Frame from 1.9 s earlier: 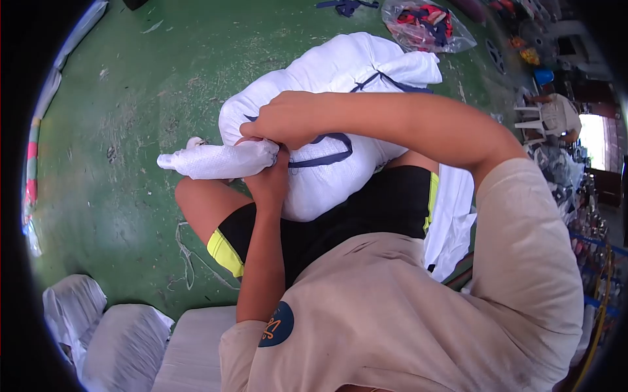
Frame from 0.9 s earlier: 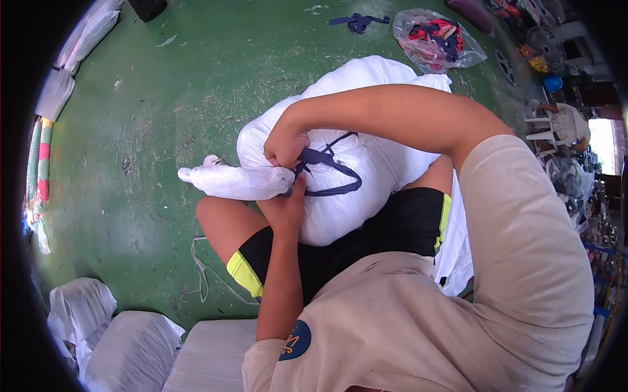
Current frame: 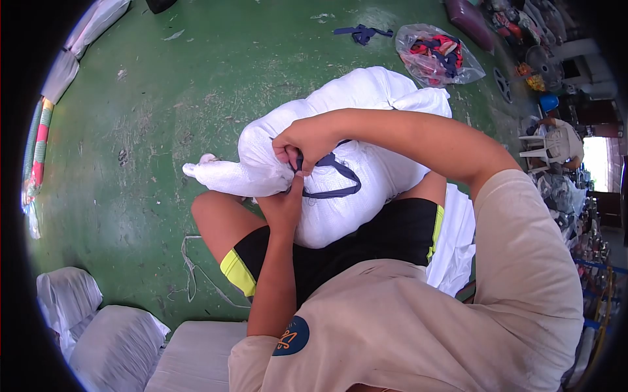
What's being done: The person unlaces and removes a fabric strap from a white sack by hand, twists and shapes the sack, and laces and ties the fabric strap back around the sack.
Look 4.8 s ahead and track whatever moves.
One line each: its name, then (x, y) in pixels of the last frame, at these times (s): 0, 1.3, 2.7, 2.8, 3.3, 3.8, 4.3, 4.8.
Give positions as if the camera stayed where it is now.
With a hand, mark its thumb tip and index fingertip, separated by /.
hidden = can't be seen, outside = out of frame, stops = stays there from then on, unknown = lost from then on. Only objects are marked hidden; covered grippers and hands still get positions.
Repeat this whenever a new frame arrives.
stuffed white sack: (348, 155) (350, 164) (356, 151) (359, 149) (366, 145) (367, 147) (371, 151) (366, 153)
navy fabric strap: (332, 164) (306, 171) (324, 153) (324, 153) (320, 155) (336, 151) (328, 153) (317, 165)
left hand: (299, 177)/(281, 164) (298, 186)/(280, 167) (193, 143)/(196, 158) (186, 162)/(190, 179) (195, 191)/(203, 211) (252, 209)/(266, 231) (212, 231)/(227, 233) (139, 193)/(156, 200)
right hand: (309, 174)/(293, 165) (291, 151)/(298, 142) (255, 221)/(255, 195) (271, 224)/(274, 206) (297, 232)/(305, 222) (297, 228)/(305, 217) (306, 233)/(308, 223) (370, 217)/(363, 202)

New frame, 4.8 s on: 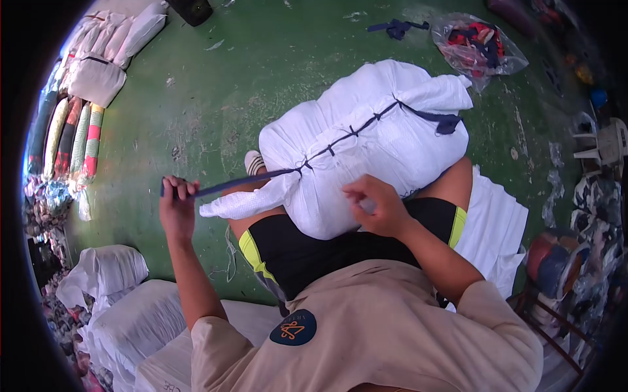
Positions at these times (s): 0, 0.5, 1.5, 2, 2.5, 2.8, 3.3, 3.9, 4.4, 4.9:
stuffed white sack: (358, 145) (358, 145) (371, 139) (369, 136) (370, 136) (372, 131) (369, 121) (332, 147) (327, 156) (327, 157)
navy fabric strap: (314, 159) (307, 164) (331, 143) (324, 148) (335, 140) (351, 126) (334, 127) (335, 147) (319, 153) (308, 153)
left hand: (165, 181)/(177, 186) (331, 286)/(326, 266) (276, 140)/(273, 152) (277, 153)/(278, 157) (267, 149)/(275, 165) (262, 147)/(278, 167) (290, 159)/(284, 161) (299, 171)/(294, 163) stops
right hand: (356, 209)/(346, 193) (298, 247)/(306, 260) (357, 209)/(367, 221) (360, 198)/(375, 206) (336, 151)/(344, 163) (342, 161)/(353, 175) (345, 143)/(349, 153) (420, 118)/(419, 118) (325, 106)/(324, 90) (320, 154)/(316, 149)

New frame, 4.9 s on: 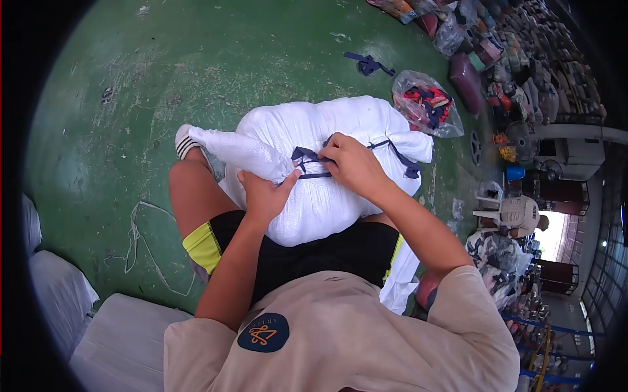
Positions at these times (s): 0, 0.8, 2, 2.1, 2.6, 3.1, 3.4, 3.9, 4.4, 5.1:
stuffed white sack: (319, 167) (321, 166) (303, 162) (302, 162) (310, 162) (311, 162) (309, 163) (310, 162) (310, 162) (333, 153)
navy fabric strap: (316, 159) (313, 157) (310, 156) (312, 154) (312, 154) (311, 152) (315, 151) (311, 153) (306, 145) (322, 149)
left hand: (297, 174)/(293, 165) (295, 173)/(290, 164) (295, 174)/(279, 160) (295, 173)/(278, 160) (295, 174)/(278, 161) (295, 172)/(279, 161) (296, 173)/(279, 162) (290, 170)/(285, 164) (295, 171)/(276, 159) (306, 166)/(301, 160)
right hand: (330, 164)/(326, 158) (327, 161)/(328, 160) (329, 164)/(328, 155) (330, 163)/(327, 153) (329, 160)/(320, 154) (328, 149)/(321, 145) (326, 125)/(322, 122) (330, 155)/(326, 154) (299, 110)/(298, 107) (157, 164)/(159, 156)

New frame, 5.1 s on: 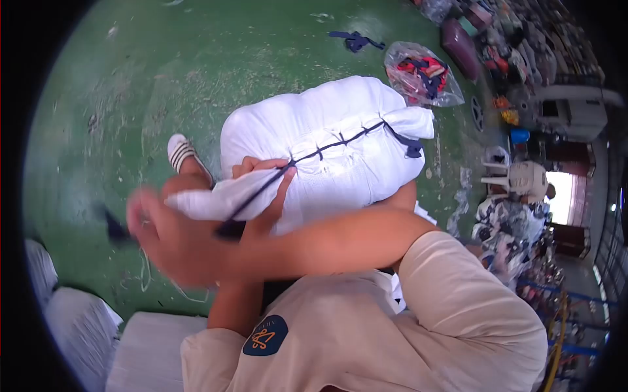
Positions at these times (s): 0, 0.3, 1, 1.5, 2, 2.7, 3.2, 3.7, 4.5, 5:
stuffed white sack: (324, 152) (331, 156) (346, 158) (344, 159) (342, 161) (349, 167) (338, 168) (333, 170) (330, 176) (325, 174)
navy fabric strap: (306, 157) (325, 160) (348, 164) (361, 171) (349, 177) (363, 183) (332, 132) (321, 131) (311, 162) (308, 165)
left hand: (296, 171)/(290, 165) (292, 173)/(284, 169) (303, 173)/(290, 166) (296, 175)/(287, 161) (290, 181)/(282, 169) (314, 183)/(320, 171) (309, 164)/(311, 165) (308, 164)/(303, 161) (301, 175)/(293, 169) (303, 174)/(299, 167)
right hand: (136, 212)/(136, 204) (194, 317)/(186, 309) (267, 361)/(270, 371) (335, 360)/(335, 374) (316, 367)/(312, 379) (478, 163)/(480, 152) (344, 163)/(341, 134) (327, 147)/(321, 141) (330, 161)/(317, 158) (328, 161)/(320, 166)

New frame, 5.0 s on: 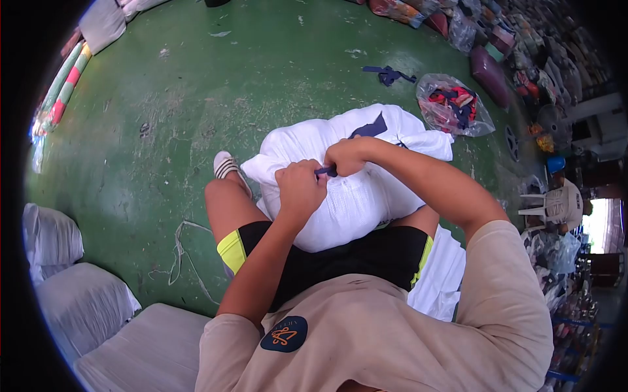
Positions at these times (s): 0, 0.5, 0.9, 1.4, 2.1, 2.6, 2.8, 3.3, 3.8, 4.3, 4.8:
stuffed white sack: (341, 178) (344, 175) (347, 179) (358, 172) (359, 171) (368, 171) (367, 171) (365, 169) (369, 170) (365, 170) (359, 169)
navy fabric strap: (328, 171) (333, 171) (333, 164) (320, 168) (331, 169) (352, 160) (357, 161) (360, 156) (358, 159) (352, 159) (349, 157)
left hand: (322, 177)/(319, 171) (330, 177)/(329, 174) (317, 171)/(317, 165) (312, 167)/(312, 163) (313, 171)/(317, 171) (307, 170)/(308, 170) (316, 168)/(315, 172) (323, 167)/(324, 170) (316, 163)/(317, 165) (303, 160)/(306, 161) (310, 169)/(312, 163)
right hand: (345, 168)/(339, 173) (344, 168)/(338, 175) (339, 166)/(335, 163) (331, 171)/(332, 172) (332, 171)/(331, 165) (343, 177)/(345, 173) (341, 176)/(342, 174) (335, 174)/(334, 170) (326, 168)/(327, 165) (318, 170)/(320, 170) (308, 158)/(308, 152)

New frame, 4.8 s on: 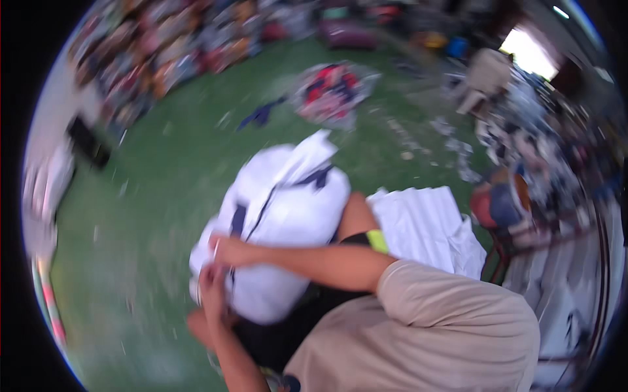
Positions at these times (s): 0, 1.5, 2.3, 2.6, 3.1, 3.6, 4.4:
navy fabric strap: (243, 235) (230, 259) (227, 250) (229, 254) (231, 262) (227, 265) (214, 264)
left hand: (222, 269)/(222, 263) (212, 254)/(214, 263) (215, 247)/(215, 247) (218, 254)/(219, 251) (171, 263)/(177, 264) (164, 296)/(161, 309) (158, 296)/(163, 313)
right hand: (218, 261)/(215, 257) (222, 255)/(216, 252) (230, 239)/(216, 228) (224, 244)/(211, 232) (228, 246)/(217, 241) (234, 240)/(231, 241) (230, 268)/(230, 263)

